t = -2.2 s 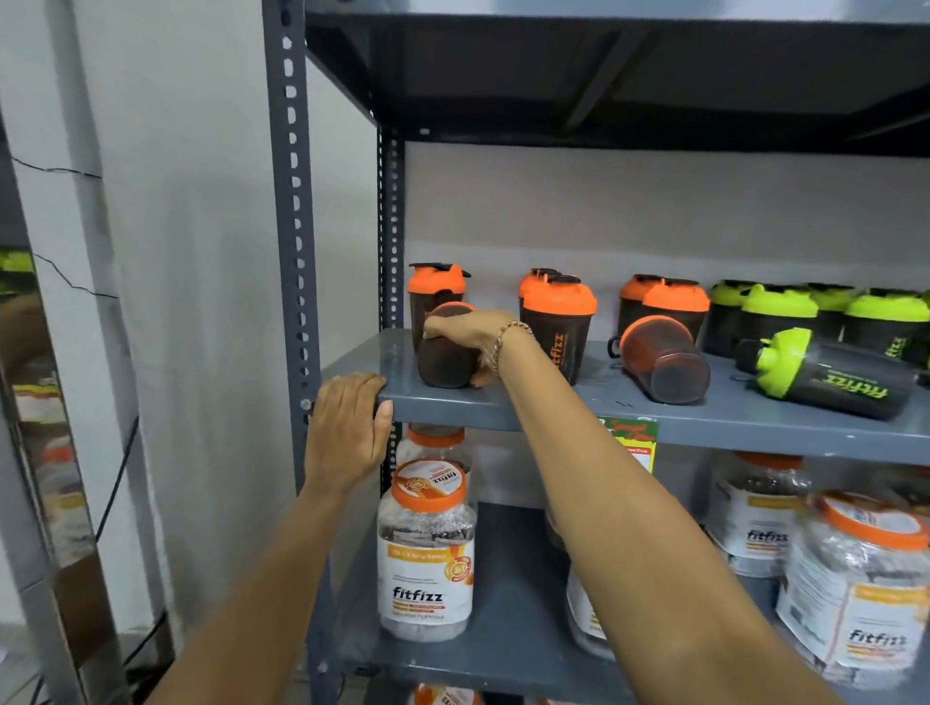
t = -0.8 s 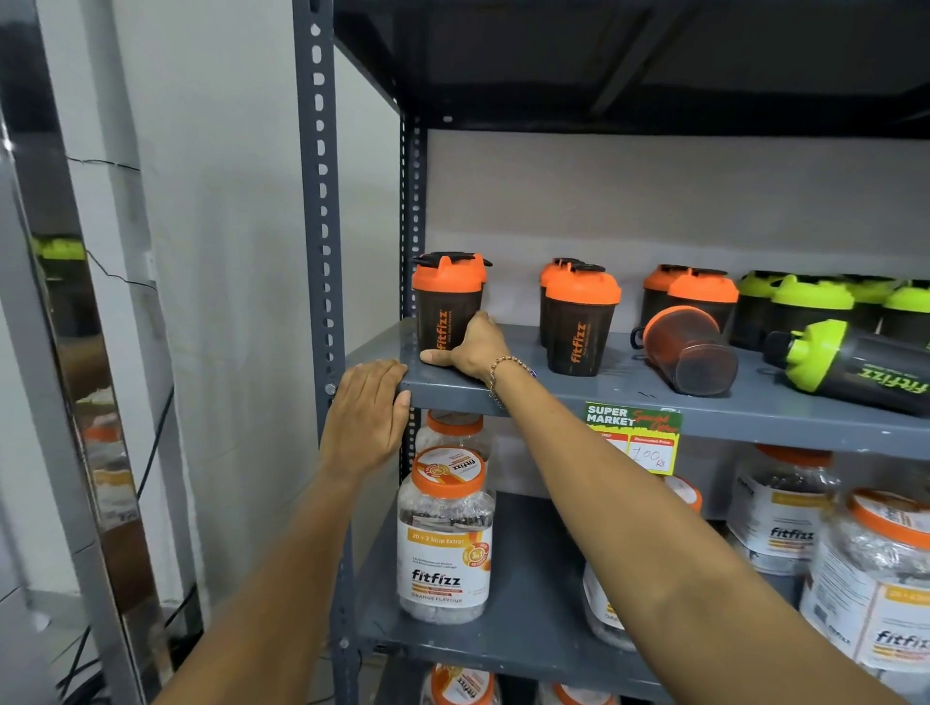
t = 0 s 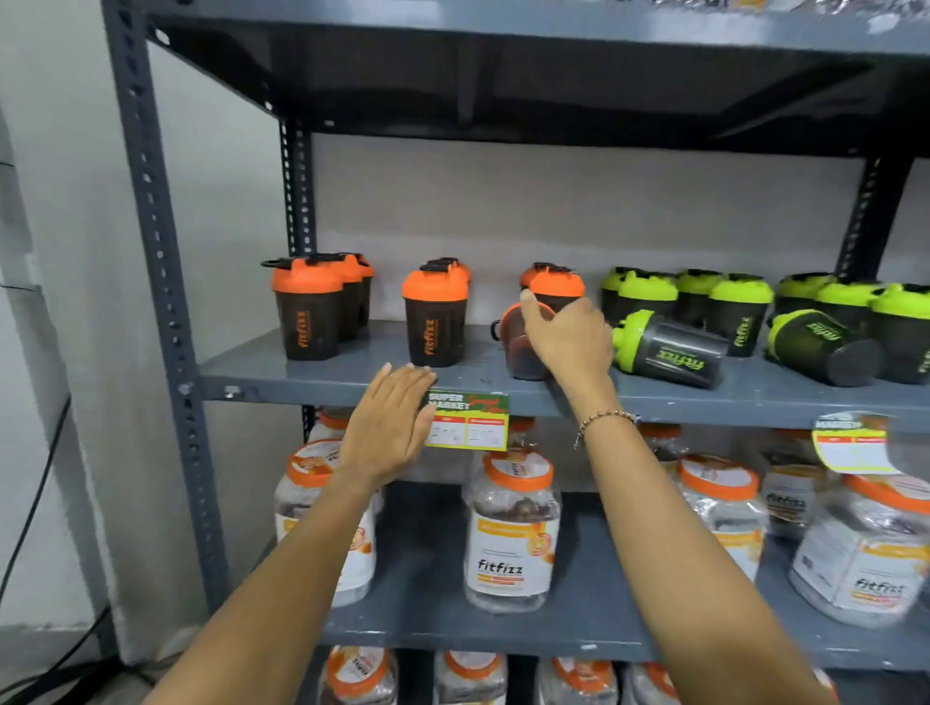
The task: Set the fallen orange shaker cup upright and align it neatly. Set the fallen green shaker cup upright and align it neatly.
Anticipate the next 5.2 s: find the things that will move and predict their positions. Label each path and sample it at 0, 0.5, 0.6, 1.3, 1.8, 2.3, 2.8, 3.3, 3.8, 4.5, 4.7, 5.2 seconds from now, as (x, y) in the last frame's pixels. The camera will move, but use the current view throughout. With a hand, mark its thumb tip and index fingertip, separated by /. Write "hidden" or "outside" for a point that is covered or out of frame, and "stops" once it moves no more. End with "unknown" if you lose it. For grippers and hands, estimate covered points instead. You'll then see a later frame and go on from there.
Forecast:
black shaker cup with orange lid: (525, 340) (548, 342) (553, 343) (557, 309) (557, 319) (553, 316) (561, 319) stops
black shaker cup with green lid: (670, 349) (670, 349) (670, 349) (670, 349) (670, 349) (670, 349) (670, 349) (662, 349) (706, 352) (669, 322) stops
left hand: (427, 404)/(423, 382) (463, 398)/(456, 383) (466, 395)/(457, 383) (465, 399)/(453, 383) (463, 399)/(451, 379) (464, 399)/(449, 384) (465, 400)/(450, 384) (597, 409)/(584, 393) (649, 402)/(627, 393) (635, 408)/(611, 391) stops
right hand: (534, 292)/(566, 318) (537, 344)/(585, 338) (537, 350)/(603, 324) (549, 318)/(545, 332) (548, 356)/(563, 345) (527, 365)/(568, 343) (532, 365)/(585, 347) (672, 349)/(698, 322) (721, 374)/(730, 331) (654, 359)/(676, 344) (653, 371)/(678, 344) (655, 373)/(677, 349)

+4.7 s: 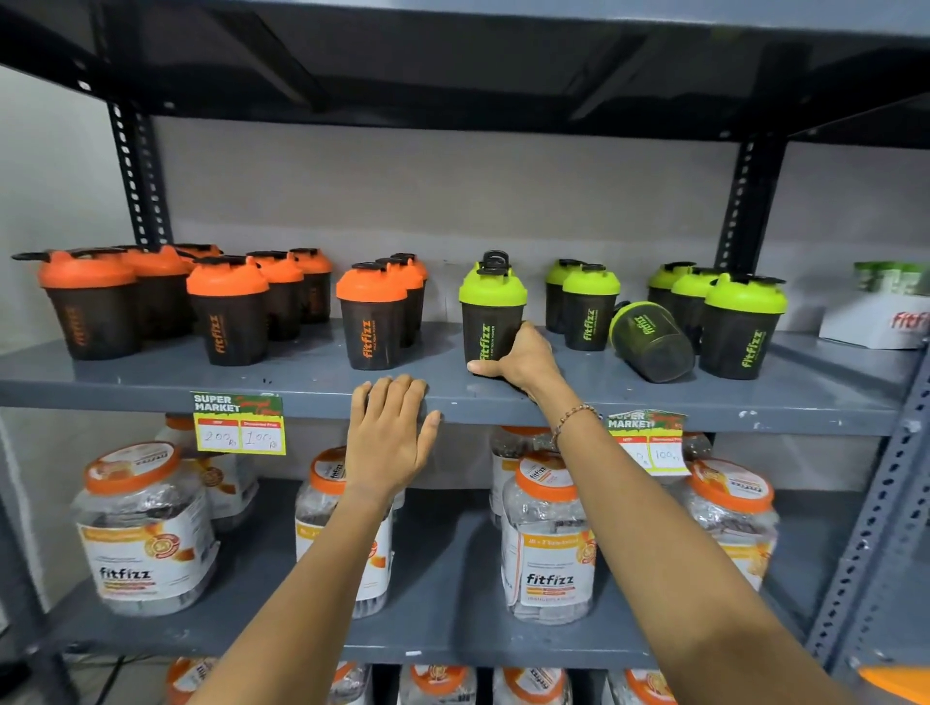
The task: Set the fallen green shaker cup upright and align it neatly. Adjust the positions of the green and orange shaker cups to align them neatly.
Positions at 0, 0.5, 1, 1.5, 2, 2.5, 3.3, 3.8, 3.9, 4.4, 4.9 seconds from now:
black shaker cup with green lid: (652, 342) (652, 342) (642, 336) (646, 342) (601, 319) (601, 321) (600, 320) (590, 318) (592, 318) (599, 319) (604, 319)
left hand: (430, 408)/(415, 390) (430, 408)/(415, 394) (515, 412)/(494, 395) (548, 414)/(531, 392) (548, 414)/(531, 391) (547, 418)/(532, 392) (638, 354)/(563, 327) (630, 367)/(572, 354) stops
right hand: (466, 368)/(507, 339) (466, 370)/(505, 344) (647, 312)/(664, 313) (651, 319)/(656, 339) (605, 357)/(622, 341) (601, 360)/(620, 349) (727, 373)/(768, 343) (722, 375)/(735, 344) stops

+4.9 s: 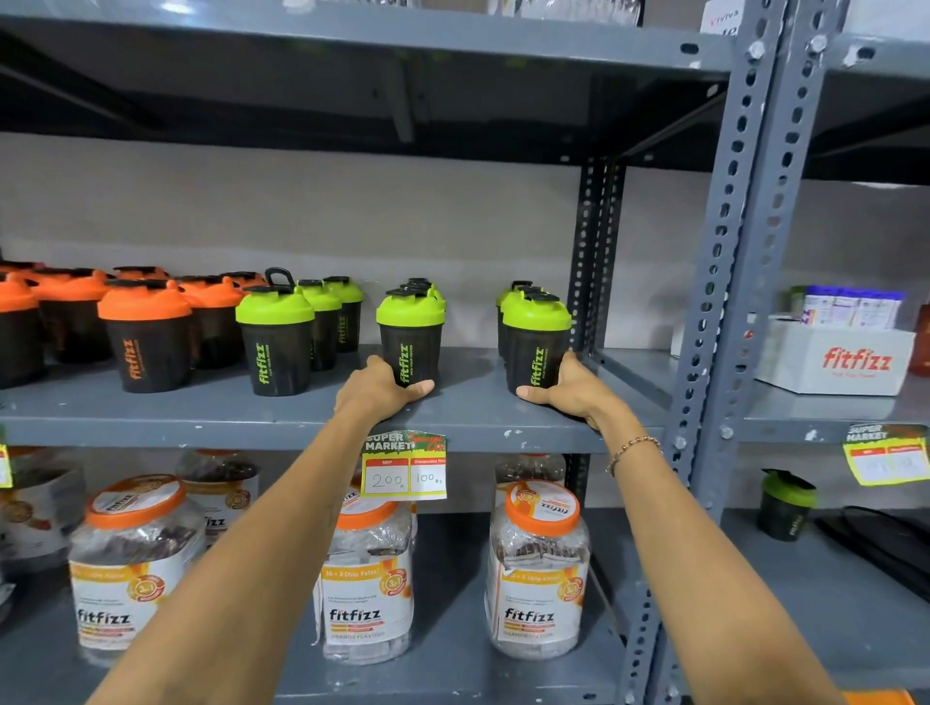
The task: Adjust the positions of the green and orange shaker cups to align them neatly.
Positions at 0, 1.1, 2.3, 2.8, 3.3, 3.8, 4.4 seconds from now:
left hand: (431, 381)/(381, 372) (174, 376)/(75, 329) (177, 381)/(119, 360) (165, 375)/(99, 344) outside outside outside
right hand: (515, 392)/(544, 359) (234, 376)/(329, 347) (244, 388)/(307, 364) (241, 392)/(309, 368) (70, 396)/(66, 388) outside/(32, 373) outside/(33, 354)

